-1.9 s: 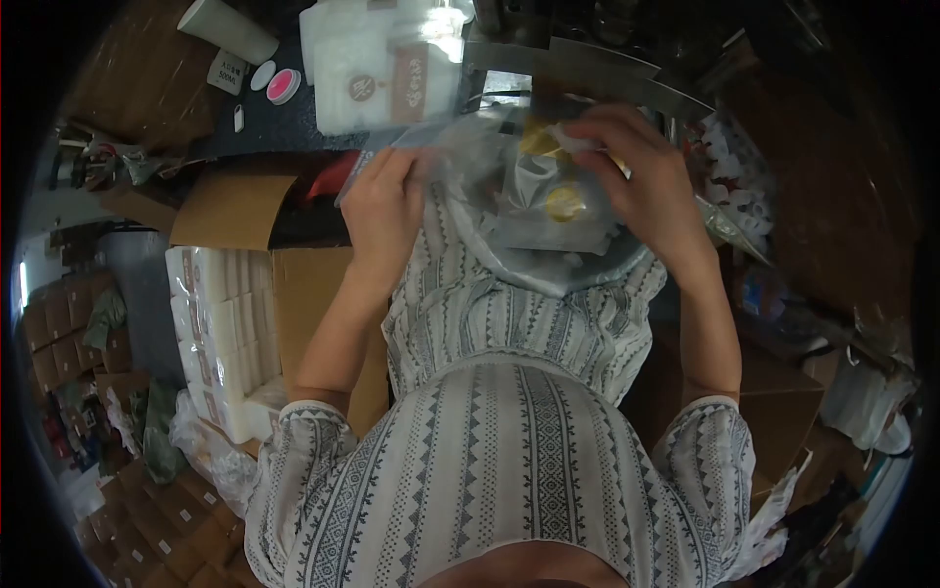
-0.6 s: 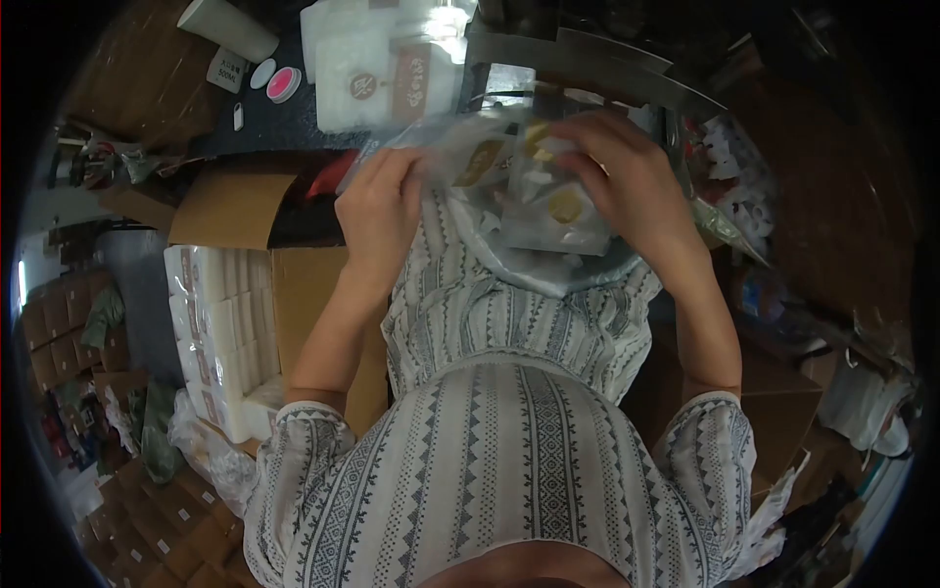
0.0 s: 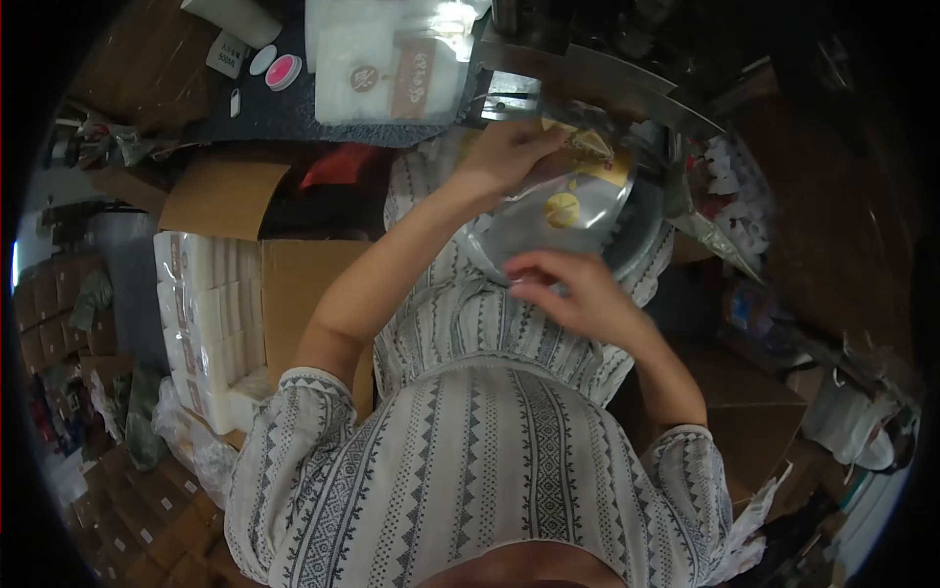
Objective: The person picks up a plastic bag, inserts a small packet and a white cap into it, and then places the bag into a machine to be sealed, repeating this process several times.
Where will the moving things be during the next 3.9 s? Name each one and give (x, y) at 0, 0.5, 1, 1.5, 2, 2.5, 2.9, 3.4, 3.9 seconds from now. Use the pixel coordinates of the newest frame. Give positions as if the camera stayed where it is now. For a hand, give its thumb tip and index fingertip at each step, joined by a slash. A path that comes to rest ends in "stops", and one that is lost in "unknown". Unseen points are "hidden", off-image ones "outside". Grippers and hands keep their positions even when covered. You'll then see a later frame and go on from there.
clear pouch with gold label: (389, 76) (389, 76) (389, 76) (386, 82) (424, 140) (468, 151) (533, 182) (563, 190) (563, 190)
clear pouch with gold label: hidden hidden hidden hidden (384, 81) (384, 81) (384, 81) (384, 81) (444, 146)
white plastic spout cap: hidden hidden hidden hidden (721, 185) (613, 159) (592, 162) hidden hidden
left hand: (560, 134)/(560, 147) (436, 48)/(417, 9) (435, 58)/(415, 18) (424, 121)/(408, 79) (418, 161)/(420, 152) (466, 174)/(464, 164) (532, 208)/(524, 206) (519, 110)/(511, 104) (445, 171)/(447, 162)
right hand: (516, 295)/(512, 273) (545, 205)/(536, 184) (558, 295)/(552, 277) (704, 186)/(707, 186) (738, 166)/(718, 162) (596, 178)/(608, 153) (576, 196)/(581, 156) (697, 173)/(696, 159) (563, 164)/(565, 136)

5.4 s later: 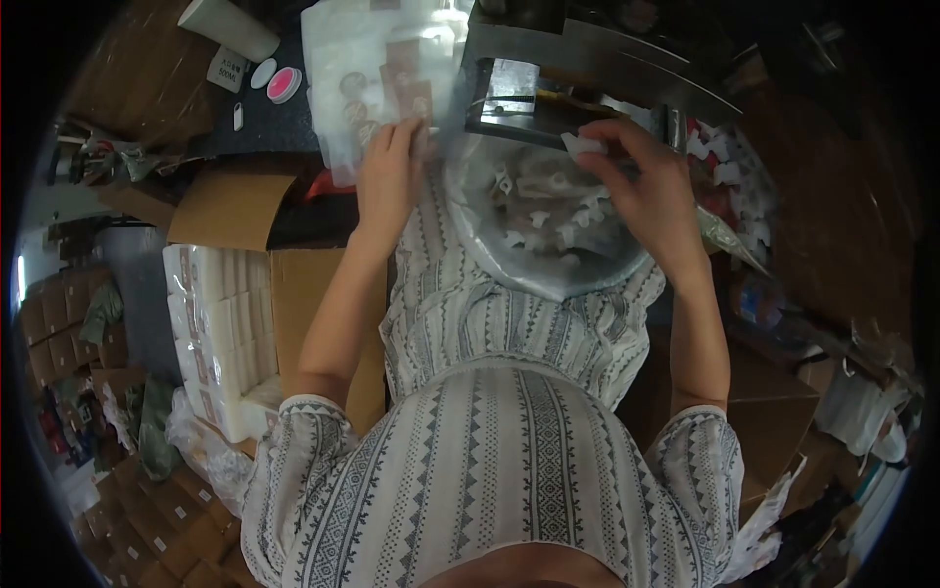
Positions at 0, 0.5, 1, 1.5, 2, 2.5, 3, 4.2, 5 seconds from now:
clear pouch with gold label: (385, 132) (536, 181) (566, 197) (566, 197) hidden hidden hidden hidden hidden
clear pouch with gold label: hidden (379, 111) (379, 111) (440, 156) (566, 197) (569, 190) hidden hidden hidden
clear pouch with gold label: hidden hidden hidden (381, 85) (381, 85) (393, 136) (499, 182) (575, 180) hidden
clear pouch with gold label: hidden hidden hidden hidden hidden hidden (382, 84) (429, 150) (566, 196)
white plastic spout cap: hidden hidden hidden hidden hidden hidden (563, 180) (585, 105) hidden
left hand: (423, 142)/(417, 130) (527, 198)/(526, 190) (507, 100)/(495, 92) (429, 173)/(428, 161) (568, 133)/(566, 154) (425, 159)/(415, 136) (492, 202)/(493, 196) (425, 166)/(423, 159) (561, 141)/(556, 147)
right hand: (586, 157)/(588, 131) (583, 173)/(575, 145) (692, 148)/(696, 128) (567, 164)/(567, 133) (675, 184)/(683, 155) (716, 183)/(720, 167) (581, 190)/(563, 160) (695, 179)/(692, 155) (696, 138)/(701, 124)

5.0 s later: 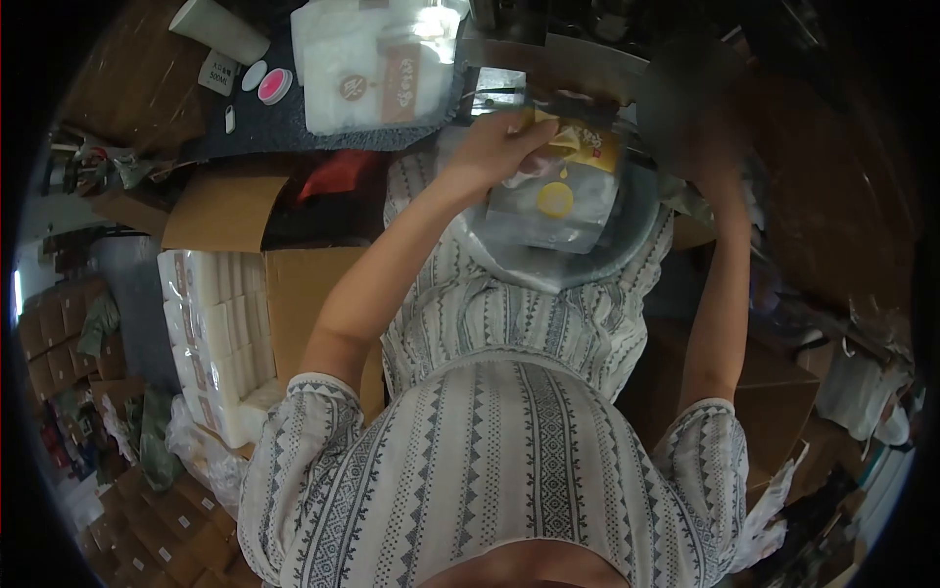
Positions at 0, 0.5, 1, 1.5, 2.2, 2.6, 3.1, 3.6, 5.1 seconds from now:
clear pouch with gold label: (376, 84) (412, 132) (548, 200) (557, 173) hidden hidden hidden hidden hidden
clear pouch with gold label: hidden (374, 83) (374, 83) (378, 87) (545, 209) (561, 176) (561, 176) hidden hidden
clear pouch with gold label: hidden hidden hidden hidden (371, 79) (371, 79) (410, 139) (548, 200) (538, 195)
clear pouch with gold label: hidden hidden hidden hidden hidden hidden (374, 79) (374, 79) (412, 147)
white plastic spout cap: hidden (643, 143) (580, 110) hidden hidden hidden hidden hidden hidden
white plastic spout cap: hidden hidden hidden hidden hidden hidden (650, 149) (579, 108) hidden
left hand: (552, 131)/(547, 138) (405, 155)/(406, 143) (547, 168)/(546, 174) (428, 131)/(414, 98) (543, 180)/(538, 187) (491, 102)/(482, 102) (406, 156)/(407, 146) (548, 159)/(547, 168) (421, 163)/(419, 157)
right hand: (686, 125)/(690, 111) (654, 154)/(655, 136) (622, 145)/(622, 109) (695, 167)/(696, 144) (596, 161)/(599, 115) (696, 151)/(699, 130) (663, 161)/(659, 139) (625, 154)/(624, 117) (584, 154)/(587, 125)

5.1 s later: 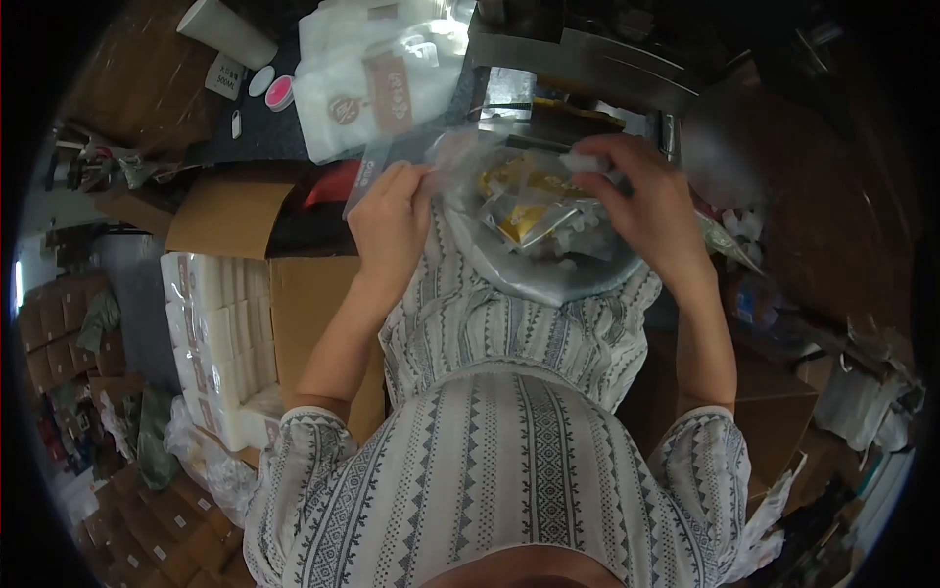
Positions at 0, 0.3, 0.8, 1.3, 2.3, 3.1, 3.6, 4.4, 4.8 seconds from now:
clear pouch with gold label: (419, 162) (518, 186) (540, 191) (564, 193) hidden hidden hidden hidden hidden
clear pouch with gold label: (370, 103) (370, 103) (370, 103) (370, 103) (412, 142) (562, 201) (564, 196) hidden hidden
clear pouch with gold label: hidden hidden hidden hidden (367, 103) (367, 103) (382, 147) (452, 172) (564, 210)
white plastic spout cap: (585, 162) (574, 177) (595, 181) hidden hidden hidden hidden hidden hidden
white plastic spout cap: hidden hidden hidden hidden hidden hidden hidden (540, 171) (585, 110)
left hand: (427, 178)/(425, 172) (520, 211)/(510, 211) (537, 213)/(537, 202) (490, 115)/(472, 101) (407, 164)/(407, 153) (560, 146)/(561, 162) (414, 165)/(401, 145) (450, 190)/(452, 182) (567, 153)/(564, 164)
right hand: (588, 174)/(593, 145) (570, 198)/(569, 169) (596, 199)/(590, 173) (688, 169)/(687, 150) (526, 235)/(528, 213) (697, 159)/(696, 145) (695, 176)/(700, 161) (551, 187)/(543, 154) (662, 174)/(667, 148)

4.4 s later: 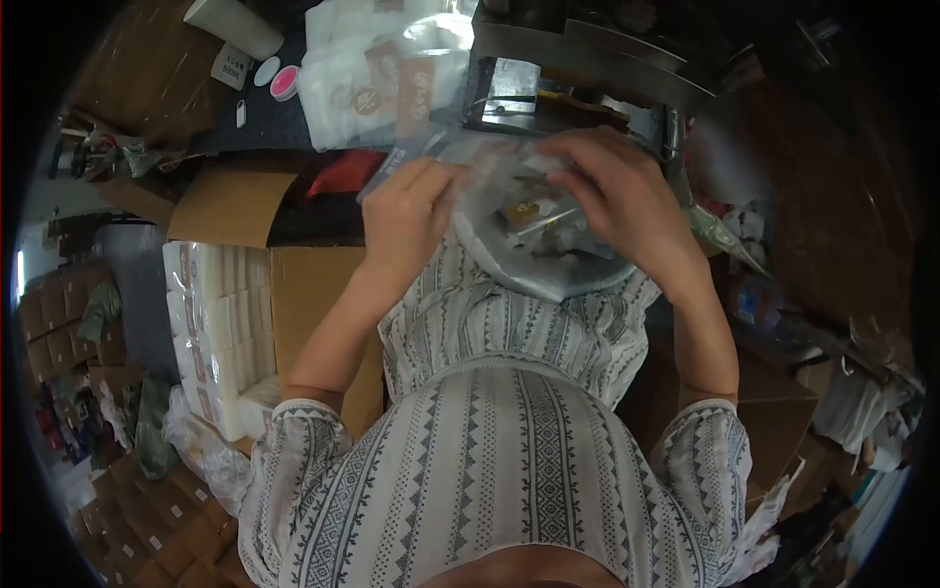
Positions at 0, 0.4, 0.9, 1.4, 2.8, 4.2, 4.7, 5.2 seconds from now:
clear pouch with gold label: (455, 162) (567, 204) (566, 181) hidden hidden hidden hidden hidden
clear pouch with gold label: (388, 98) (388, 98) (397, 117) (485, 178) hidden hidden hidden hidden
clear pouch with gold label: hidden hidden hidden (372, 94) (497, 182) (547, 209) hidden hidden
clear pouch with gold label: hidden hidden hidden hidden (369, 92) (421, 137) (536, 188) (563, 189)
white plastic spout cap: (543, 162) (590, 104) hidden hidden hidden hidden hidden hidden
left hand: (453, 180)/(455, 171) (571, 146)/(568, 157) (436, 148)/(419, 120) (480, 187)/(476, 181) (502, 203)/(500, 194) (409, 159)/(410, 149) (527, 208)/(519, 203) (474, 94)/(466, 87)
right hand: (554, 178)/(546, 145) (666, 169)/(671, 144) (705, 173)/(704, 157) (576, 190)/(566, 157) (568, 202)/(566, 163) (716, 175)/(717, 156) (594, 185)/(587, 155) (700, 151)/(701, 136)

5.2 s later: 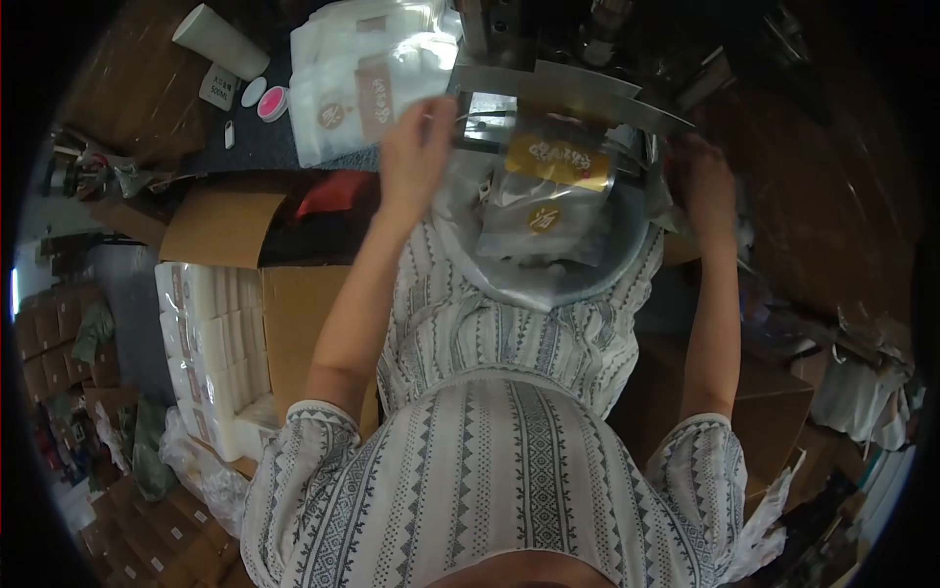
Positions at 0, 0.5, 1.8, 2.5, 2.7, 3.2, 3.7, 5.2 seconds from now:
clear pouch with gold label: (352, 109) (407, 171) (545, 194) hidden hidden hidden hidden hidden
clear pouch with gold label: hidden (356, 109) (429, 170) (547, 202) (545, 199) (545, 199) hidden hidden
clear pouch with gold label: hidden hidden (357, 100) (357, 100) (357, 100) (403, 165) (548, 210) hidden
clear pouch with gold label: hidden hidden hidden hidden hidden (365, 107) (365, 107) (547, 204)
white plastic spout cap: hidden (568, 162) (552, 127) hidden hidden hidden hidden hidden
left hand: (456, 111)/(448, 104) (411, 182)/(406, 179) (435, 183)/(432, 179) (555, 142)/(558, 152) (484, 118)/(479, 109) (408, 177)/(408, 170) (554, 157)/(549, 168) (549, 165)/(541, 175)
right hand: (680, 155)/(681, 140) (563, 179)/(570, 152) (616, 171)/(611, 152) (658, 175)/(664, 156) (681, 170)/(685, 157) (550, 183)/(548, 149) (652, 170)/(657, 148) (645, 182)/(649, 148)

